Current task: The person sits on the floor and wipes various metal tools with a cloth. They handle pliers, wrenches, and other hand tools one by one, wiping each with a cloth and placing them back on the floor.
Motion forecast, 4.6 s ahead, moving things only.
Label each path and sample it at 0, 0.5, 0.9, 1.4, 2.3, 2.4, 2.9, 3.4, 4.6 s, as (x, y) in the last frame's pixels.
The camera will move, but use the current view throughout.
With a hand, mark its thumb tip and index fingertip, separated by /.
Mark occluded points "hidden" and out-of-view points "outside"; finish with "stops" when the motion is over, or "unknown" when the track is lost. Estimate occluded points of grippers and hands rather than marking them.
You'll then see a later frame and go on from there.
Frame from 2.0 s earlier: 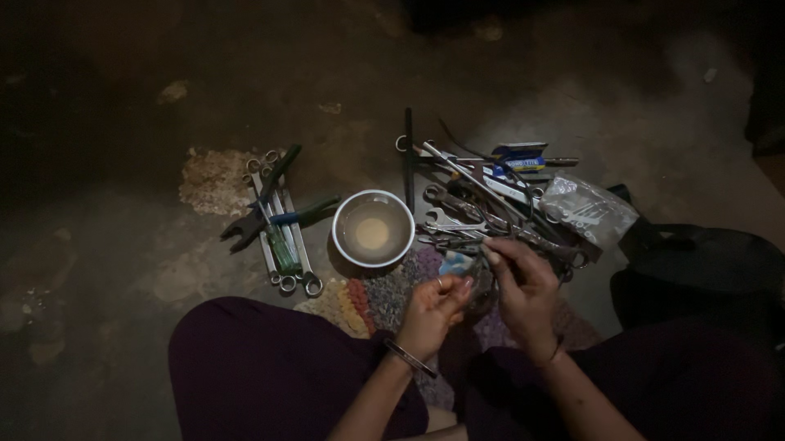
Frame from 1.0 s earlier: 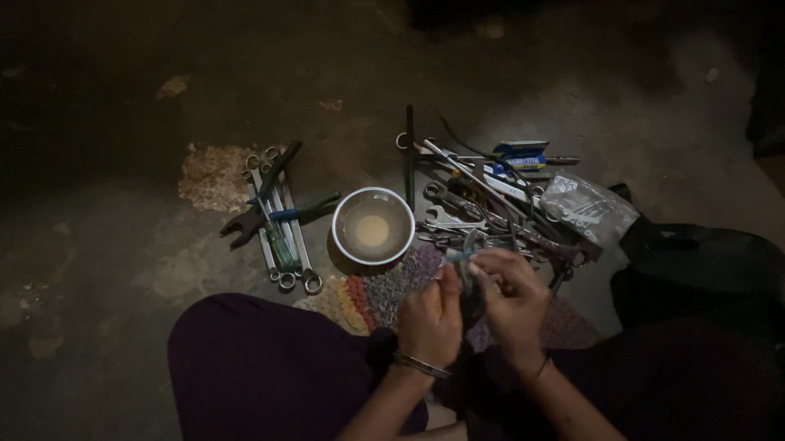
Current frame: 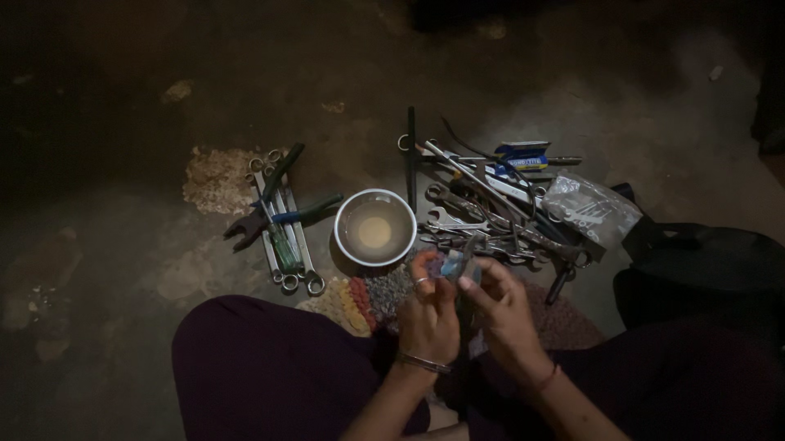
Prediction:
flat silver wrench: (464, 266) (465, 266) (447, 266) (445, 259) (454, 261) (454, 261) (456, 282) (452, 256) (494, 275)
dark grey-green wiping cloth: (470, 309) (480, 284) (478, 291) (449, 317) (462, 324) (462, 323) (483, 310) (474, 284) (481, 297)
left hand: (441, 274)/(440, 254) (437, 268)/(440, 258) (416, 257)/(453, 256) (398, 256)/(447, 256) (400, 260)/(449, 243) (402, 261)/(443, 240) (438, 267)/(437, 272) (422, 257)/(433, 264) (458, 272)/(460, 269)
right hand: (468, 280)/(463, 271) (499, 251)/(481, 265) (491, 264)/(493, 253) (448, 307)/(433, 281) (451, 292)/(455, 274) (455, 288)/(453, 278) (477, 283)/(469, 274) (480, 264)/(486, 254) (467, 280)/(463, 258)

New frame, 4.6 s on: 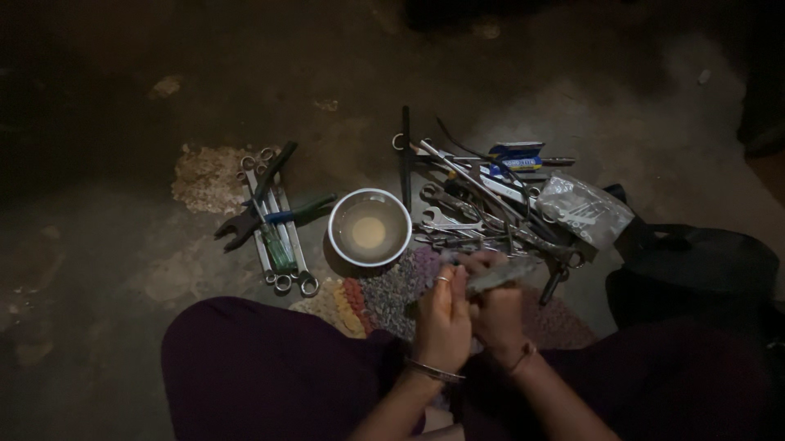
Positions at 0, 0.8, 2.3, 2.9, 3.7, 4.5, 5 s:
flat silver wrench: (495, 276) (467, 289) (465, 272) (471, 291) (453, 298) (430, 281) (446, 254)
dark grey-green wiping cloth: (482, 298) (479, 308) (475, 292) (485, 321) (478, 328) (477, 319) (491, 290)
left hand: (460, 273)/(461, 269) (442, 266)/(453, 286) (445, 270)/(447, 298) (446, 279)/(445, 290) (433, 257)/(433, 273) (397, 238)/(405, 258) (415, 255)/(422, 269)
right hand: (468, 280)/(464, 258) (485, 272)/(484, 252) (494, 259)/(492, 247) (497, 280)/(489, 280) (480, 301)/(471, 294) (471, 285)/(463, 278) (522, 243)/(518, 235)

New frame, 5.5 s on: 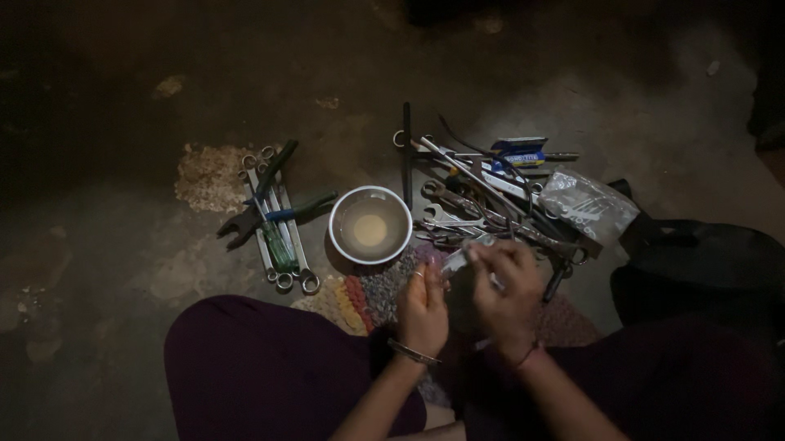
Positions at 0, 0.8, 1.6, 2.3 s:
dark grey-green wiping cloth: (466, 298) (464, 295) (464, 296) (457, 314)
right hand: (473, 255)/(472, 243) (486, 262)/(476, 232) (490, 267)/(481, 243) (462, 283)/(455, 271)

